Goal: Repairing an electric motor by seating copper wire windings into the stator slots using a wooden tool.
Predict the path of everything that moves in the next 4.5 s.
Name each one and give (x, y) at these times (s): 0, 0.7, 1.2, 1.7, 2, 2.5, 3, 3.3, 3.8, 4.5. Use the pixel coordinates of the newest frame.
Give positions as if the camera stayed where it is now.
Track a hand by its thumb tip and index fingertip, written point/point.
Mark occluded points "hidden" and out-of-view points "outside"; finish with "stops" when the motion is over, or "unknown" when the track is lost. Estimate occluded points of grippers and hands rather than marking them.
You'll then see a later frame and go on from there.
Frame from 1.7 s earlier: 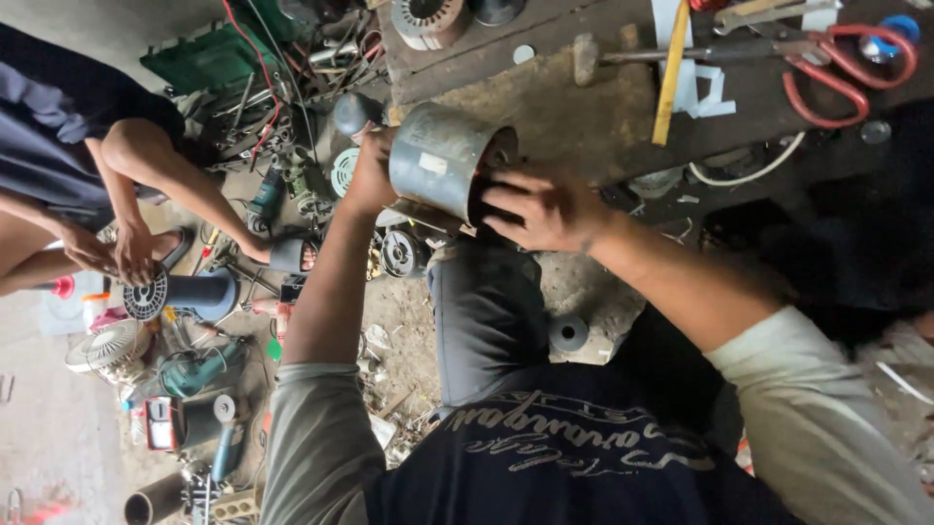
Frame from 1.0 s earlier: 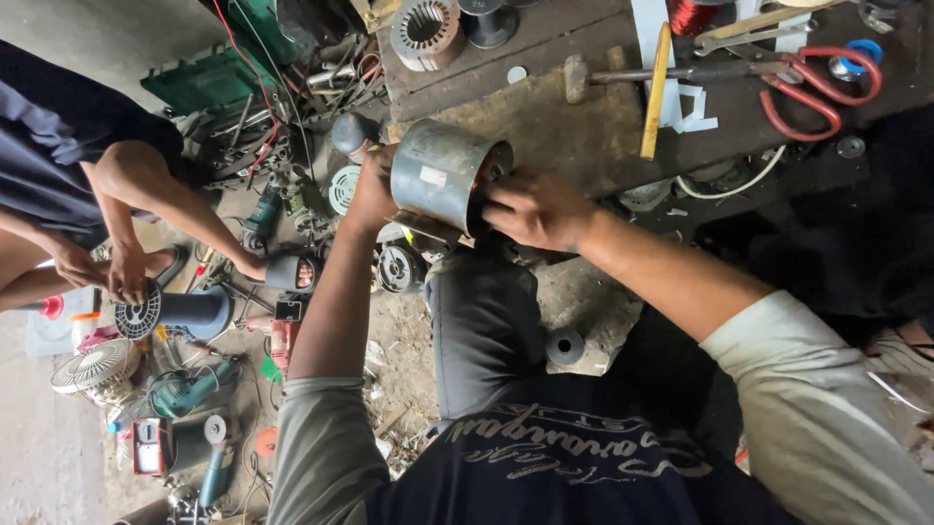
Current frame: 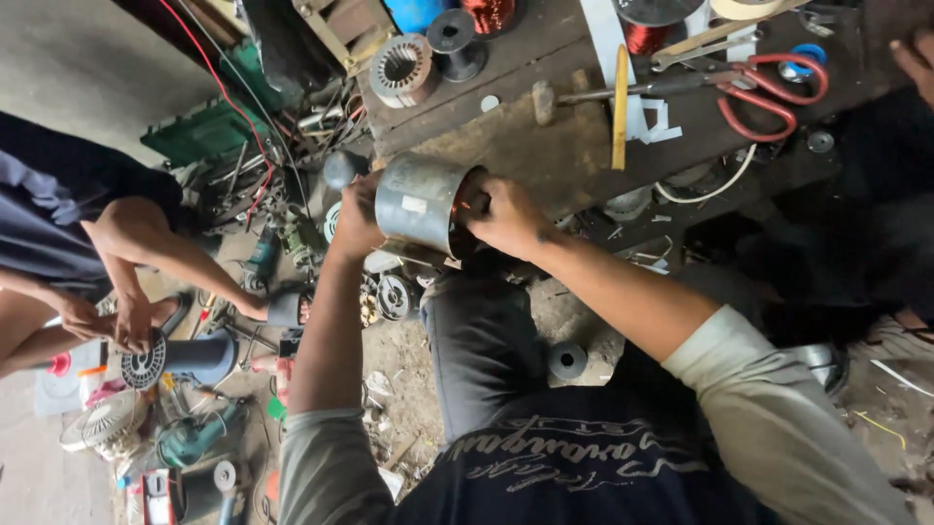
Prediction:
left hand: (414, 217)/(401, 211) (415, 196)/(422, 187) (422, 213)/(407, 212) (420, 193)/(407, 187) (414, 202)/(412, 192) (422, 208)/(414, 214) (395, 220)/(386, 221) (413, 212)/(404, 210) (416, 216)/(407, 210) (427, 213)/(422, 190)
right hand: (468, 211)/(467, 207) (473, 203)/(470, 202) (467, 207)/(470, 206) (494, 221)/(492, 221) (479, 226)/(494, 222) (485, 228)/(512, 222) (500, 213)/(486, 204) (468, 217)/(472, 203) (467, 204)/(476, 200) (462, 194)/(462, 186)

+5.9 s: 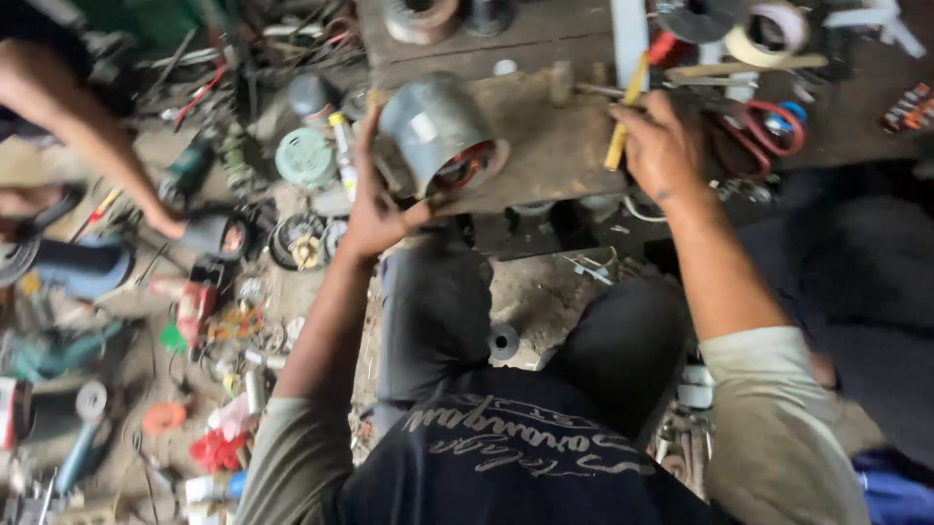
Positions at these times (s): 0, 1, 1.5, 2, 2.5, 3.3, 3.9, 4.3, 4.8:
gray metal motor stator housing with copper windings: (441, 137) (467, 152) (467, 148) (417, 161) (415, 167) (427, 161) stops
flat wooden stick: (626, 114) (510, 227) (505, 233) (537, 251) (517, 234) (516, 224) (524, 228) (516, 221) (525, 232)
left hand: (438, 207)/(372, 114) (454, 147)/(440, 83) (410, 84)/(439, 113) (398, 161)/(408, 125) (395, 159)/(415, 129) (390, 144)/(409, 130) (379, 140)/(401, 125) stops
right hand: (632, 137)/(614, 112) (486, 225)/(475, 202) (480, 215)/(471, 219) (542, 243)/(520, 243) (525, 227)/(519, 211) (520, 208)/(504, 202) (539, 219)/(524, 216) (522, 201)/(511, 205) (534, 209)/(518, 209)

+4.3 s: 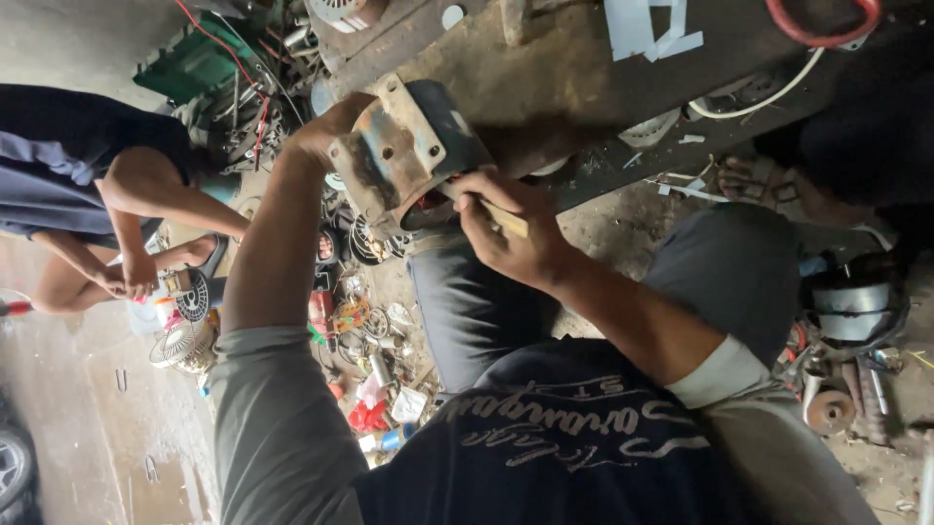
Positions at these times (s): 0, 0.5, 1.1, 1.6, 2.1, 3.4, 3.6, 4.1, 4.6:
gray metal motor stator housing with copper windings: (410, 153) (414, 152) (408, 164) (409, 163) (411, 159) (410, 168) (412, 169) (410, 165) (406, 175)
flat wooden stick: (486, 209) (500, 216) (488, 227) (484, 231) (487, 221) (483, 236) (489, 228) (514, 221) (504, 216)
left hand: (360, 153)/(385, 121) (360, 156)/(387, 122) (356, 160)/(386, 124) (360, 160)/(389, 122) (361, 159)/(389, 120) (358, 161)/(386, 117) (359, 162)/(385, 119) (367, 170)/(392, 119) (361, 187)/(377, 132)
right hand: (462, 196)/(452, 205) (480, 201)/(463, 205) (474, 218)/(457, 224) (458, 215)/(448, 222) (460, 205)/(446, 206) (470, 232)/(454, 231) (469, 225)/(455, 217) (498, 216)/(481, 205) (488, 213)/(472, 213)

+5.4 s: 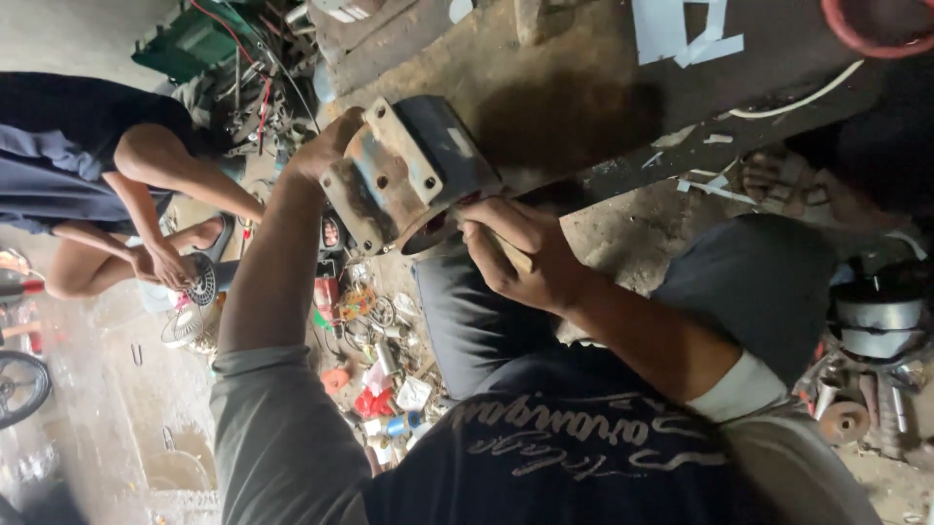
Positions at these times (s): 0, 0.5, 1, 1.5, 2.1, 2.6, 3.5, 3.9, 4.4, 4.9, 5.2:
flat wooden stick: (495, 241) (493, 252) (500, 243) (494, 244) (507, 238) (498, 242) (501, 246) (505, 237) (492, 248) (491, 262) (501, 246)
left hand: (360, 157)/(370, 98) (357, 164)/(362, 100) (357, 167)/(366, 111) (368, 168)/(379, 106) (359, 160)/(373, 105) (348, 163)/(372, 113) (343, 164)/(372, 116) (355, 162)/(373, 95) (372, 136)/(381, 86) (369, 164)/(376, 102) (366, 174)/(388, 99)
right hand: (466, 222)/(452, 222) (478, 240)/(466, 241) (479, 234)/(461, 235) (462, 224)/(449, 225) (489, 225)/(470, 221) (475, 243)/(461, 227) (480, 241)/(466, 220) (480, 222)/(461, 218) (486, 247)/(468, 249) (479, 260)/(463, 250) (476, 232)/(458, 224)

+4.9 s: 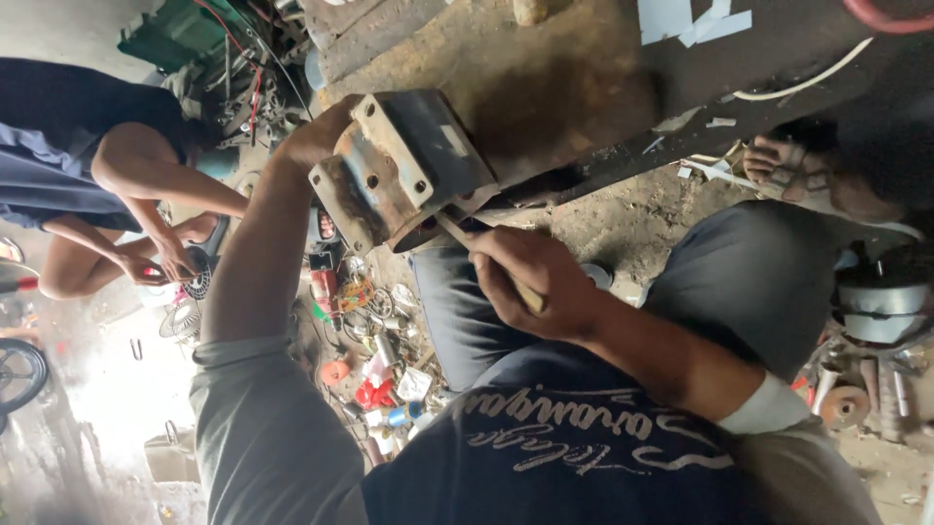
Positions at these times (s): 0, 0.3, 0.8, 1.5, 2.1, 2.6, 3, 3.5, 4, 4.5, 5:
gray metal motor stator housing with copper windings: (401, 169) (406, 172) (404, 161) (406, 170) (411, 171) (409, 175) (407, 180) (403, 177) (411, 139) (429, 137) (429, 137)
flat wooden stick: (490, 261) (501, 245) (506, 234) (478, 226) (462, 217) hidden hidden hidden (682, 141) outside outside
left hand: (365, 156)/(372, 92) (362, 167)/(384, 90) (371, 154)/(377, 86) (366, 175)/(390, 101) (387, 163)/(380, 100) (366, 163)/(371, 105) (367, 164)/(372, 111) (372, 164)/(379, 109) (357, 146)/(389, 91) (321, 150)/(315, 117) (454, 328)/(450, 306)
right hand: (478, 259)/(462, 249) (475, 230)/(457, 222) (489, 240)/(460, 230) (433, 251)/(446, 247) (419, 251)/(429, 233) (438, 239)/(434, 241) (430, 246)/(449, 252) (435, 251)/(435, 237) (553, 176)/(542, 172) (701, 80)/outside (527, 276)/(513, 269)

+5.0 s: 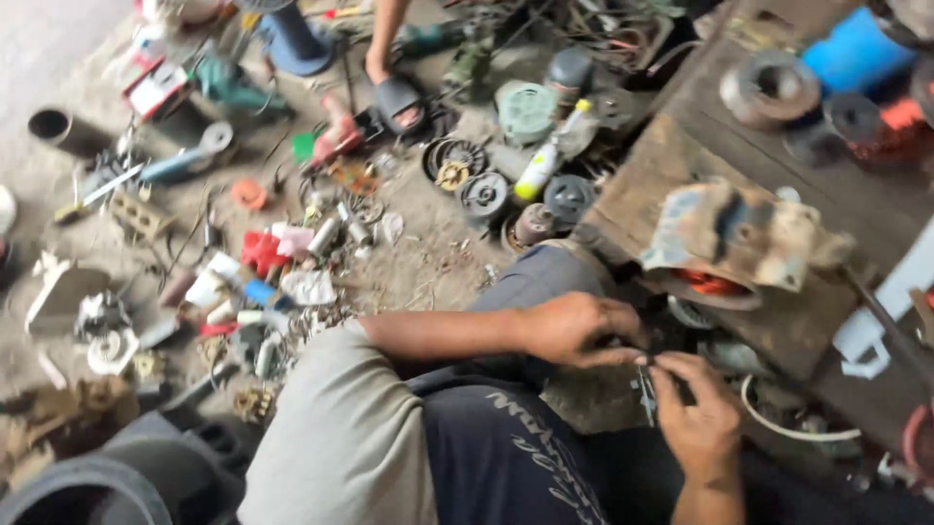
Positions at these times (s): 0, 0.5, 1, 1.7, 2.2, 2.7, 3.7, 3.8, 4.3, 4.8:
gray metal motor stator housing with copper windings: (737, 245) (737, 245) (737, 245) (737, 245) (737, 245) (712, 249) (706, 247) (707, 248) (711, 245) (708, 252)
small white insulation paper piece: (644, 360) (628, 335) (629, 351) (683, 389) (767, 368) (710, 301) hidden hidden hidden hidden
left hand: (627, 359)/(635, 343) (612, 342)/(620, 324) (609, 351)/(624, 342) (695, 395)/(683, 386) (875, 316)/(919, 268) (745, 237)/(741, 196) (712, 229)/(713, 216) (714, 229)/(714, 218) (717, 229)/(717, 218) (721, 235)/(715, 227)
right hand: (661, 375)/(667, 364) (636, 352)/(639, 338) (633, 368)/(636, 357) (683, 389)/(671, 390) (757, 389)/(772, 383) (709, 316)/(722, 306) (704, 301)/(710, 294) (702, 302)/(707, 293) (698, 304)/(705, 295) (704, 311)/(708, 287)

